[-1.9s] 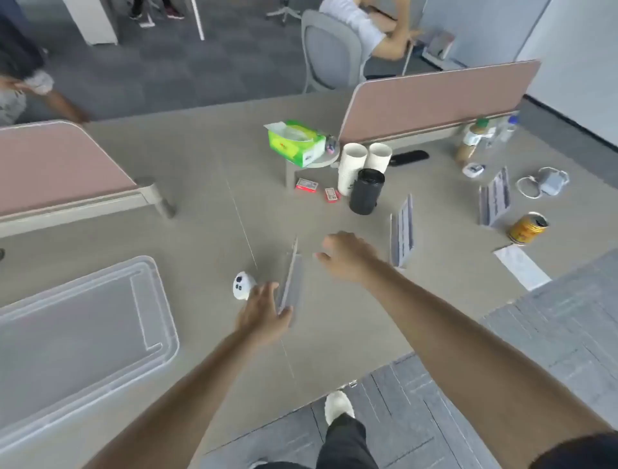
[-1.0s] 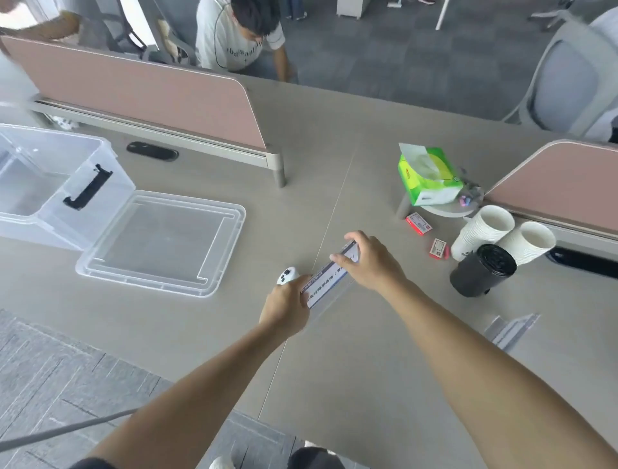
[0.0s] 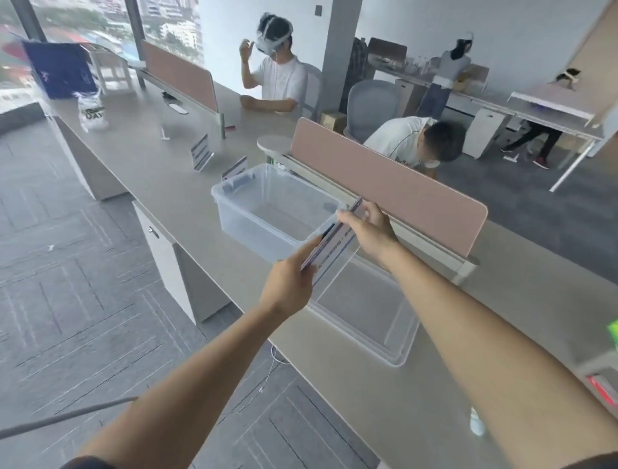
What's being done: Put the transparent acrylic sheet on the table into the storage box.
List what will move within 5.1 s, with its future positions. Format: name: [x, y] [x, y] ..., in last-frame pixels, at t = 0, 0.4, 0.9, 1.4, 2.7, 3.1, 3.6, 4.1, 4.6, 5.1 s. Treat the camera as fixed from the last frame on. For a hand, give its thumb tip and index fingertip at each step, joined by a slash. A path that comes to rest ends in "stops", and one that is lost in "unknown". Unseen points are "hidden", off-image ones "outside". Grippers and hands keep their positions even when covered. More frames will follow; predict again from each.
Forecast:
clear acrylic sign holder: [334, 247] [269, 192] [256, 146] [246, 169] [248, 197] stops
left hand: [311, 263]/[321, 232] [252, 210]/[260, 180] [237, 161]/[241, 151] [219, 168]/[227, 156] [235, 178]/[241, 169] [235, 180]/[241, 169] [246, 173]/[255, 169] [283, 239]/[296, 244] [388, 412]/[405, 422] outside
right hand: [337, 208]/[350, 210] [268, 157]/[282, 156] [263, 115]/[275, 128] [258, 148]/[260, 151] [240, 193]/[258, 195] [241, 193]/[258, 196] [265, 173]/[271, 180] [302, 265]/[318, 274] outside outside

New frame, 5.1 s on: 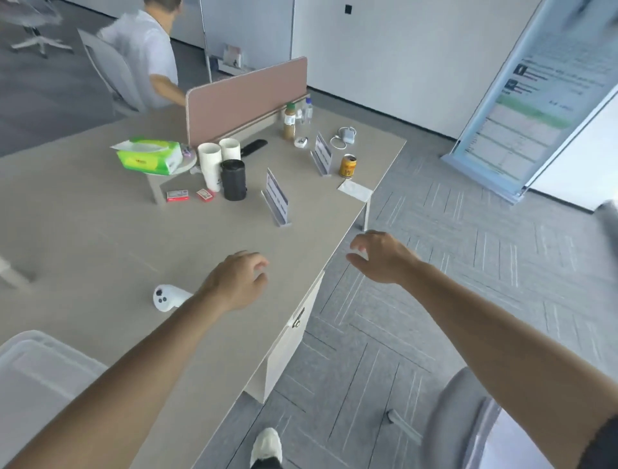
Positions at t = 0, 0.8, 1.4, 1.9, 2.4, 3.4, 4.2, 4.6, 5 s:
clear acrylic sign holder: [276, 198] [276, 198] [279, 189] [273, 163] [251, 165] outside hidden hidden hidden
left hand: [263, 274]/[265, 268] [287, 192]/[273, 191] [283, 194]/[277, 193] [276, 173]/[275, 170] [250, 177]/[236, 151] outside unknown
right hand: [348, 254]/[352, 249] [276, 163]/[272, 161] [264, 170]/[270, 174] [255, 140]/[252, 146] [213, 136]/[195, 126] outside unknown

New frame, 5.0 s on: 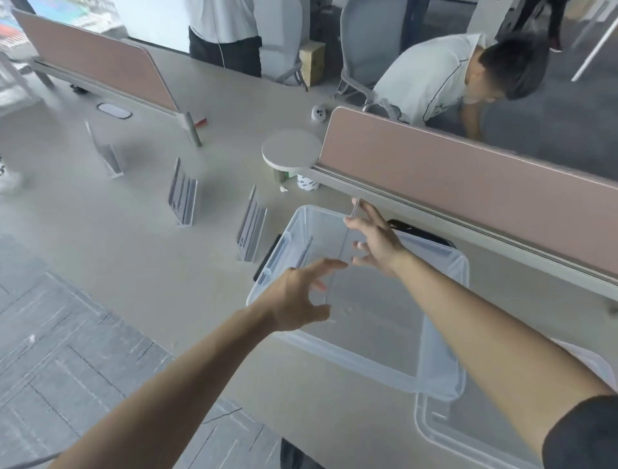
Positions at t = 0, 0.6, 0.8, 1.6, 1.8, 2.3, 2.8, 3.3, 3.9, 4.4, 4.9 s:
clear acrylic sign holder: [342, 256] [327, 270] [329, 270] [317, 281] [312, 282] [309, 281] [316, 273] stops
left hand: [329, 306]/[344, 263] [306, 307]/[324, 277] [306, 306]/[321, 280] [291, 248]/[297, 230] [286, 247]/[297, 228] [285, 249]/[298, 229] [291, 252]/[298, 233] [341, 279]/[356, 268] outside unknown
right hand: [342, 218]/[348, 201] [331, 246]/[338, 237] [328, 250]/[341, 240] [315, 277]/[336, 239] [310, 282]/[327, 240] [306, 277]/[326, 239] [308, 275]/[320, 244] [380, 295]/[386, 293] outside unknown

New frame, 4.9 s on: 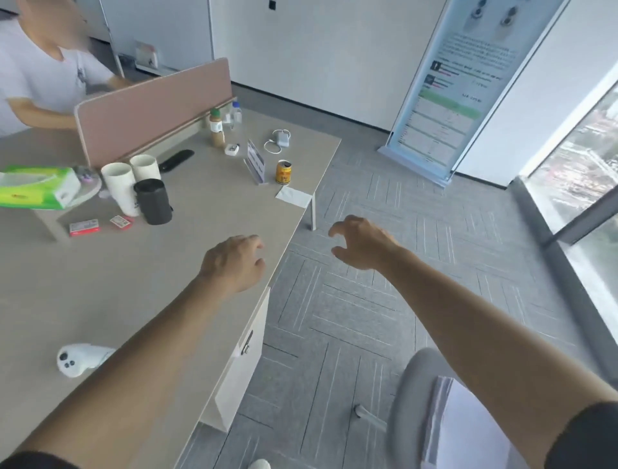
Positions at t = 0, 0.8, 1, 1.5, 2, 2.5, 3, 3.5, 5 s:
clear acrylic sign holder: [255, 162] [255, 162] [255, 162] [258, 162] [249, 168] [235, 171] [200, 213] [154, 314] hidden
left hand: [260, 256]/[260, 244] [278, 175]/[265, 170] [271, 168]/[260, 165] [268, 150]/[255, 149] [262, 162]/[253, 161] [250, 166]/[245, 166] [235, 208]/[221, 204] [218, 309]/[196, 310] unknown
right hand: [332, 248]/[329, 234] [317, 151]/[311, 148] [296, 143]/[292, 145] [265, 136]/[258, 133] [252, 145]/[244, 143] [241, 144]/[233, 146] [211, 179]/[194, 182] [165, 272]/[133, 274] unknown

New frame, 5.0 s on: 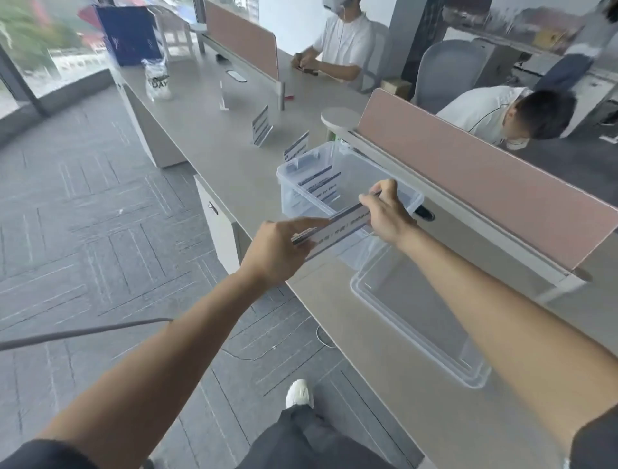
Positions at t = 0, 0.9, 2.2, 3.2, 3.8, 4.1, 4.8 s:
clear acrylic sign holder: [336, 228] [350, 155] [331, 199] [329, 194] [330, 194] [326, 197] [326, 197]
left hand: [310, 241]/[326, 221] [334, 158]/[341, 147] [312, 154]/[313, 148] [312, 160]/[314, 152] [313, 156]/[316, 150] [309, 143]/[306, 142] [281, 144]/[278, 146]
right hand: [364, 197]/[372, 197] [366, 134]/[373, 136] [334, 174]/[343, 177] [315, 198]/[342, 174] [314, 197]/[341, 174] [333, 159]/[335, 170] [295, 111]/[299, 120]

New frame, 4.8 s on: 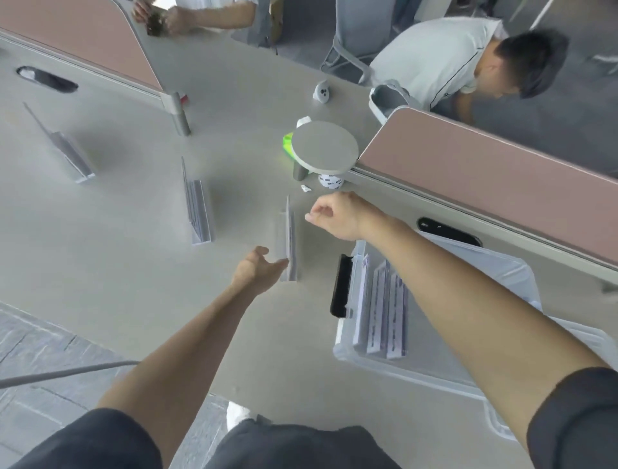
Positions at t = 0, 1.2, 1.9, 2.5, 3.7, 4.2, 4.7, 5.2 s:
clear acrylic sign holder: [289, 242] [269, 213] [341, 212] [460, 276] [434, 316] [426, 313] [426, 313] [440, 324]
left hand: [285, 259]/[268, 252] [256, 233]/[261, 235] [331, 264]/[327, 214] [465, 324]/[474, 287] [365, 293]/[367, 275] [362, 295]/[365, 277] [362, 295]/[365, 276] [368, 283]/[361, 270]
right hand: [306, 214]/[313, 218] [267, 175]/[282, 170] [338, 178]/[346, 149] [470, 242]/[467, 217] [430, 335]/[435, 276] [423, 326]/[426, 281] [422, 327]/[423, 283] [425, 280]/[430, 279]

